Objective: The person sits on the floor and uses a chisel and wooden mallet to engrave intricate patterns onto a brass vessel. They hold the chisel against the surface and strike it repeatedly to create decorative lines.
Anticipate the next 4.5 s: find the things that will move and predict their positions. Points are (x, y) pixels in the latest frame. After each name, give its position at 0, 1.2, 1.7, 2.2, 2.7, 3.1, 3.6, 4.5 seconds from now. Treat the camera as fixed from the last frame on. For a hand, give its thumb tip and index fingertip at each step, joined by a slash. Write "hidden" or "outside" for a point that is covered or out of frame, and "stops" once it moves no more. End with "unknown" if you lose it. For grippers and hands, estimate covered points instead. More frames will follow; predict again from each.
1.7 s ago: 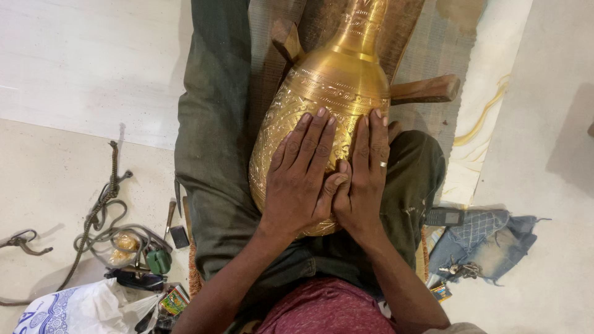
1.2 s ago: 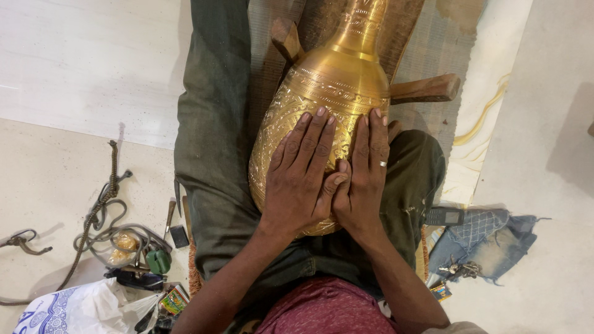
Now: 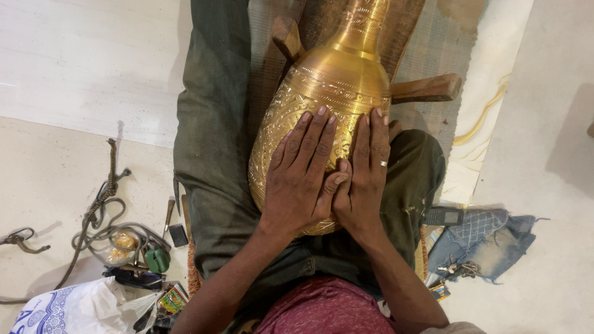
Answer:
engraved brass vase: (320, 130) (320, 130) (320, 130) (320, 130) (320, 130) (320, 130) (320, 136) (343, 139)
small metal chisel: (169, 213) hidden (149, 212) (203, 186) (335, 156) (267, 90) hidden hidden
wooden mallet stick: hidden hidden hidden (423, 140) (504, 233) (428, 133) (387, 172) (424, 182)
left hand: (343, 170)/(328, 121) (167, 180)/(162, 172) (157, 203)/(155, 195) (216, 186)/(220, 164) (319, 160)/(318, 133) (241, 98)/(241, 61) (260, 83)/(283, 94) (274, 88)/(303, 94)
right hand: (345, 159)/(365, 118) (404, 143)/(412, 116) (370, 132)/(378, 127) (394, 137)/(426, 119) (525, 241)/(576, 236) (390, 160)/(389, 138) (380, 180)/(357, 148) (422, 193)/(399, 154)

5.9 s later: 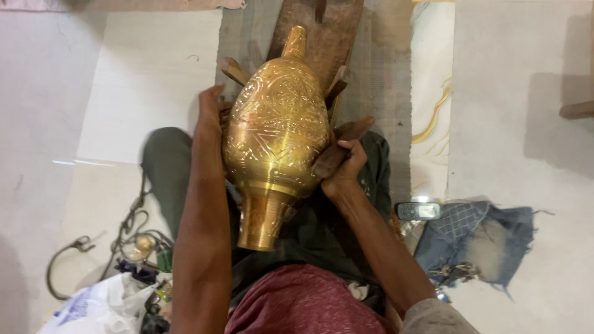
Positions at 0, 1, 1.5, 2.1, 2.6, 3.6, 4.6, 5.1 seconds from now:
small metal chisel: hidden (221, 148) (238, 160) (230, 152) (220, 136) (277, 148) (283, 154) (285, 161)
wooden mallet stick: (342, 148) (412, 163) (388, 206) (382, 166) (373, 184) (385, 191) (349, 136) (343, 143)
left hand: (221, 60)/(246, 91) (228, 151)/(224, 131) (245, 168)/(246, 155) (244, 159)/(231, 139) (231, 141)/(220, 125) (282, 164)/(279, 132) (279, 171)/(279, 142) (276, 173)/(281, 145)
right hand: (342, 121)/(325, 116) (370, 198)/(377, 176) (358, 232)/(366, 224) (354, 205)/(369, 194) (344, 193)/(348, 187) (358, 220)/(369, 211) (398, 181)/(364, 131) (397, 181)/(354, 128)

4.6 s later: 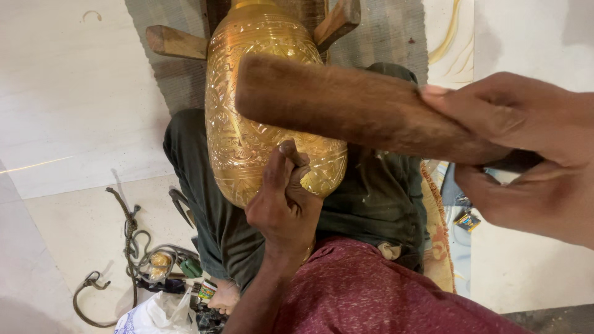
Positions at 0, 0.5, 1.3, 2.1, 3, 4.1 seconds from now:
small metal chisel: (291, 153) (298, 162) (293, 153) (299, 165) stops
wooden mallet stick: (381, 113) (377, 129) (379, 120) (386, 138) (396, 135) (403, 137)
right hand: (456, 161)/(410, 112) (460, 166)/(397, 113) (470, 170)/(415, 119) (466, 171)/(413, 119) (475, 174)/(418, 121) (475, 174)/(423, 115)

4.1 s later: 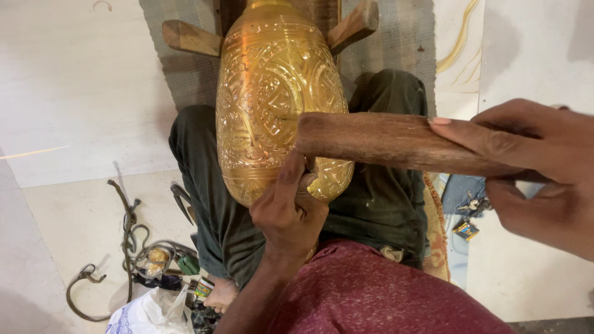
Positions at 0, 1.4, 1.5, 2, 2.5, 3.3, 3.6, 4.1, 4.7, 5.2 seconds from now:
wooden mallet stick: (413, 145) (417, 134) (413, 143) (407, 150) (412, 139) (400, 150) (428, 98) (413, 134) (408, 138) (415, 129)
right hand: (482, 184)/(434, 124) (472, 185)/(440, 122) (482, 188)/(437, 127) (478, 187)/(436, 126) (471, 187)/(441, 114) (475, 188)/(424, 131) (461, 180)/(426, 114) (467, 178)/(433, 127) (474, 183)/(448, 126) (473, 190)/(441, 130)

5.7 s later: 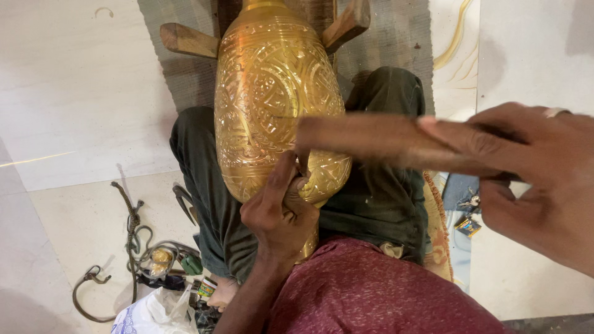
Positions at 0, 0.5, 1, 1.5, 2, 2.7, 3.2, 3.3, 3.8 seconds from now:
small metal chisel: (303, 162) (286, 155) (303, 158) (301, 167) (299, 159) (296, 163) (297, 173) (297, 166) (298, 175)
wooden mallet stick: (408, 144) (394, 135) (396, 142) (396, 147) (395, 133) (402, 120) (394, 150) (397, 135) (386, 151)
left hand: (292, 171)/(287, 146) (296, 173)/(285, 154) (288, 172)/(296, 148) (290, 175)/(292, 148) (284, 177)/(288, 147) (284, 183)/(284, 157) stops
right hand: (486, 185)/(439, 127) (418, 186)/(421, 133) (442, 186)/(424, 130) (471, 187)/(423, 137) (468, 183)/(425, 120) (455, 184)/(419, 137) (459, 178)/(426, 126) (463, 191)/(429, 135) (462, 186)/(420, 138)

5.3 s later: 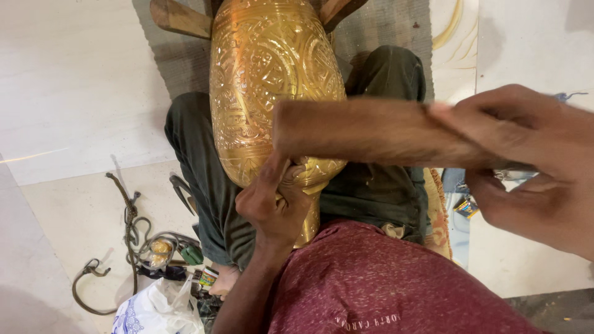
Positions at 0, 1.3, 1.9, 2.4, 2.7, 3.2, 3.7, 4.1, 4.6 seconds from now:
small metal chisel: (297, 161) (305, 152) (310, 148) (307, 152) (301, 162) (303, 159) (308, 159) (311, 159) (303, 168)
wooden mallet stick: (399, 134) (423, 130) (407, 136) (434, 130) (395, 148) (401, 145) (431, 156) (413, 160) (397, 165)
left hand: (285, 167)/(280, 142) (289, 169)/(292, 145) (286, 174)/(295, 143) (289, 169)/(292, 146) (282, 171)/(292, 146) (283, 177)/(290, 147) (279, 176)/(292, 152) stops
right hand: (477, 177)/(433, 122) (467, 180)/(442, 115) (461, 184)/(432, 112) (457, 187)/(443, 124) (456, 187)/(431, 132) (462, 187)/(436, 123) (457, 196)/(451, 147) (460, 197)/(452, 159) (448, 196)/(435, 157)

